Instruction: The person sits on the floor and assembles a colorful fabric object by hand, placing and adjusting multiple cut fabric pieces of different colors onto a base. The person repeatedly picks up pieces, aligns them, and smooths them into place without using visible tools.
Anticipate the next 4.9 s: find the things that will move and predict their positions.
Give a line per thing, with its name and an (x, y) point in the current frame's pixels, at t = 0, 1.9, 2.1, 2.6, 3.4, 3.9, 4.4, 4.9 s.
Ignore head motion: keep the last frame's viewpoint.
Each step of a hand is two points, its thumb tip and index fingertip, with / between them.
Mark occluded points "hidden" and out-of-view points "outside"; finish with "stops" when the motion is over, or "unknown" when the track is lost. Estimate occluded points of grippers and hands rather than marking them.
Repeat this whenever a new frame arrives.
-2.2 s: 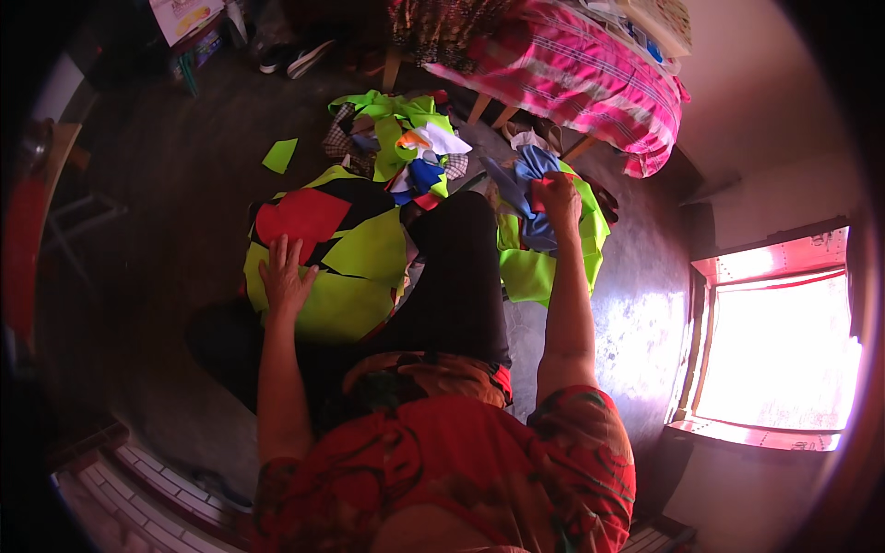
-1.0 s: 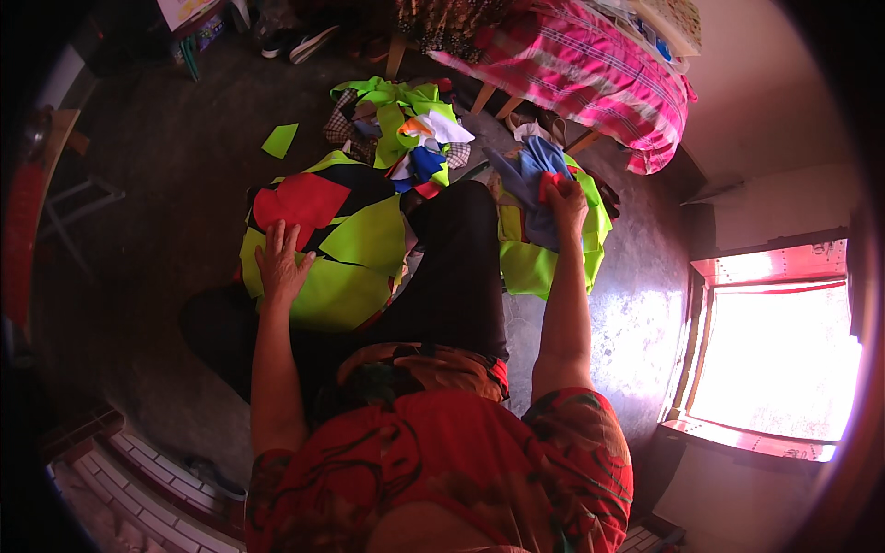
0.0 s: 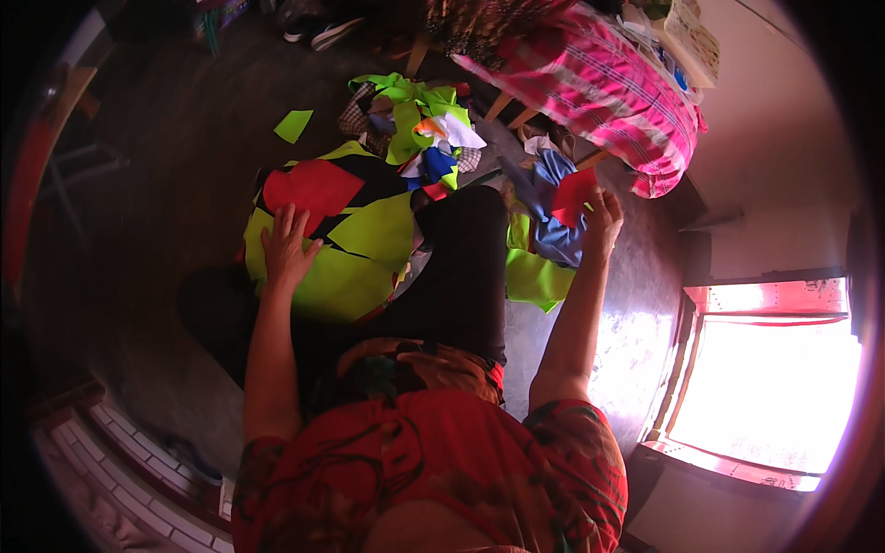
red rectangular fabric piece: (573, 196) (359, 178) (361, 175) (361, 168) (356, 182) stops
dark blue fabric piece: hidden hidden hidden hidden hidden hidden (610, 211) (616, 167)
curved red fabric strip: hidden hidden hidden hidden hidden hidden (607, 226) (601, 187)
large neon green fabric piece: (600, 222) (600, 222) (600, 222) (600, 222) (600, 226) (596, 214) (621, 228) (561, 208)
right hand: (599, 187)/(592, 189) (355, 229)/(353, 208) (348, 233)/(344, 198) (345, 230)/(343, 188) (598, 240)/(616, 235) (605, 230)/(610, 232) (637, 225)/(627, 222) (600, 188)/(631, 177)

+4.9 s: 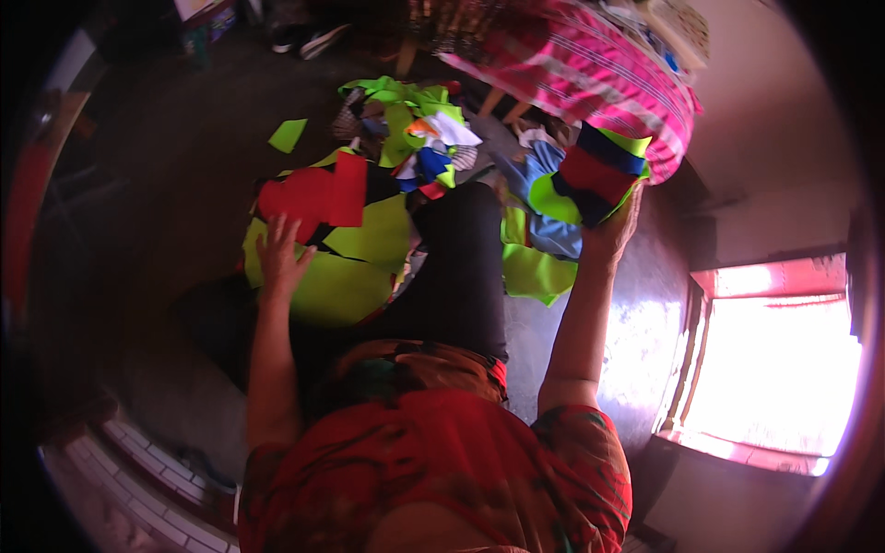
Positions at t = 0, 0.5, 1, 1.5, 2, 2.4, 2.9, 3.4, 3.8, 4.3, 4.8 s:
dark blue fabric piece: (608, 155) (312, 244) (283, 241) (288, 240) (296, 239) (312, 254) (325, 255) (391, 165) (376, 194) (369, 198) (369, 198)
curved red fabric strip: (595, 176) (338, 260) (315, 261) (318, 266) (327, 266) (360, 229) (469, 222) (465, 214) stops
large neon green fabric piece: (556, 200) (350, 304) (327, 301) (337, 294) (347, 287) (354, 282) (333, 293) (379, 226) (362, 249) (323, 259) (306, 209)
left hand: (310, 248)/(297, 219) (323, 249)/(325, 242) (295, 246)/(301, 232) (304, 248)/(312, 230) (309, 253)/(313, 238) (307, 251)/(312, 235) (315, 250)/(317, 236) (368, 161)/(364, 159) (352, 194)/(335, 194) (301, 238)/(295, 234) (283, 195)/(283, 180)
right hand: (594, 177)/(626, 164) (368, 222)/(346, 224) (335, 284)/(327, 228) (329, 295)/(319, 264) (331, 279)/(326, 266) (373, 224)/(362, 225) (488, 188)/(479, 189) (482, 193)/(475, 191) stops

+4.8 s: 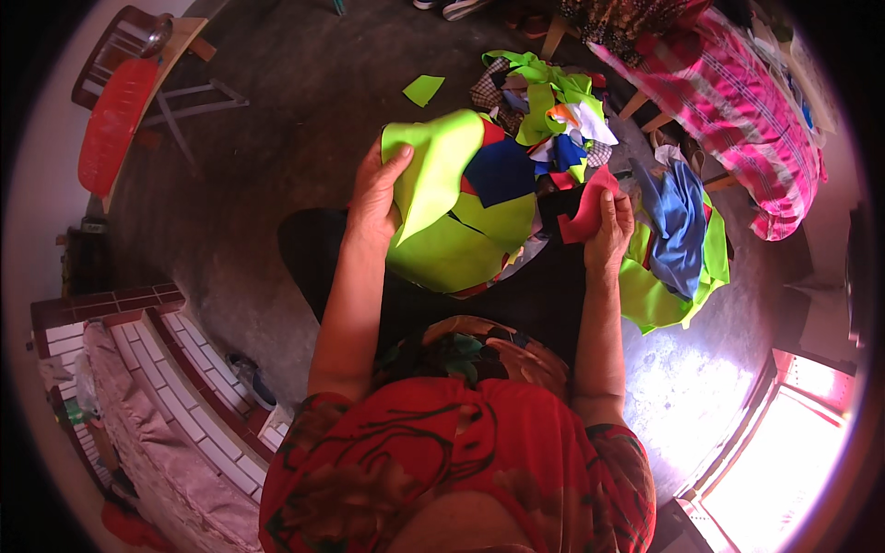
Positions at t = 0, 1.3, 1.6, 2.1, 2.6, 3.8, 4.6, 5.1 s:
curved red fabric strip: (589, 207) (543, 215) (547, 209) stops
large neon green fabric piece: (433, 166) (444, 193) (444, 193) (444, 193) (444, 193) (444, 193) (434, 195) (424, 189)
angular neon green fabric piece: (376, 196) (376, 196) (370, 184) (370, 179) (370, 177) (368, 188) stops
left hand: (412, 147)/(414, 132) (405, 186)/(394, 171) (393, 192)/(373, 192) (395, 188)/(385, 188) (393, 183)/(386, 182) (410, 195)/(401, 193) (405, 196)/(394, 184) (404, 195)/(392, 181)
right hand: (610, 192)/(602, 189) (547, 207)/(541, 202) (550, 205)/(544, 197) stops

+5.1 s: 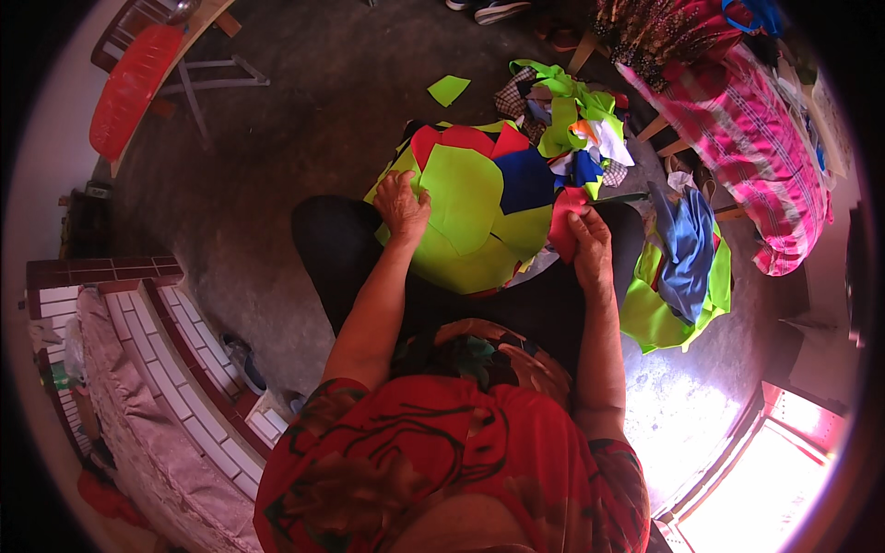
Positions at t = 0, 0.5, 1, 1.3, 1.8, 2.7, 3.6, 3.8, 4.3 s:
curved red fabric strip: (567, 221) (563, 219) (532, 228) (512, 198) (507, 109) (498, 146) (485, 145) stops
left hand: (424, 192)/(413, 176) (435, 187)/(419, 164) (525, 230)/(527, 222) (501, 181)/(497, 180) (486, 99)/(486, 96) (483, 142)/(480, 126) unknown
right hand: (572, 214)/(566, 204) (570, 216)/(564, 207) (543, 230)/(536, 210) (566, 219)/(564, 203) (576, 213)/(572, 206) (568, 215)/(564, 208) stops

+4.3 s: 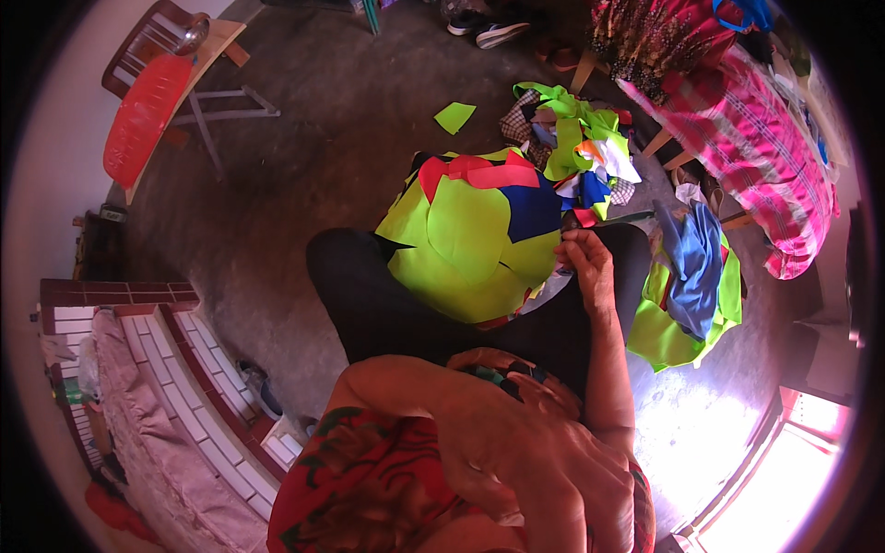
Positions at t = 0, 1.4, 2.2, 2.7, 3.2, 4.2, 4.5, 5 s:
light blue cloth: (694, 267) (694, 267) (694, 267) (689, 258) (721, 261) (497, 271) (485, 265) (487, 255)
right hand: (569, 244)/(565, 237) (567, 245)/(563, 238) (646, 248)/(646, 238) (708, 285)/(717, 288) (775, 267)/(773, 264) (529, 269)/(526, 248) (551, 246)/(549, 230) (563, 232)/(566, 220)

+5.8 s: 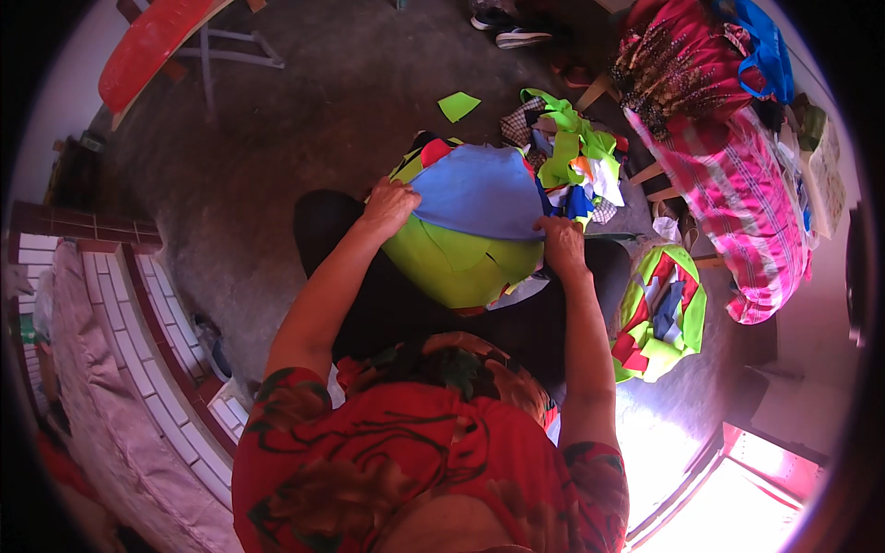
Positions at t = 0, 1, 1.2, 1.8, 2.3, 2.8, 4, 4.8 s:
light blue cloth: (480, 192) (475, 194) (477, 194) (477, 194) (481, 194) (481, 187) (584, 184) (487, 172)
left hand: (402, 208)/(408, 208) (412, 194)/(408, 185) (416, 191)/(411, 182) (413, 188)/(411, 184) (427, 196)/(425, 191) (443, 237)/(440, 231) (514, 103)/(516, 92) (436, 209)/(444, 201)
right hand: (549, 233)/(541, 232) (542, 231)/(541, 229) (541, 233)/(541, 230) (538, 237)/(538, 231) (538, 231)/(540, 228) (476, 219)/(463, 201) (689, 198)/(697, 197) (573, 215)/(565, 213)

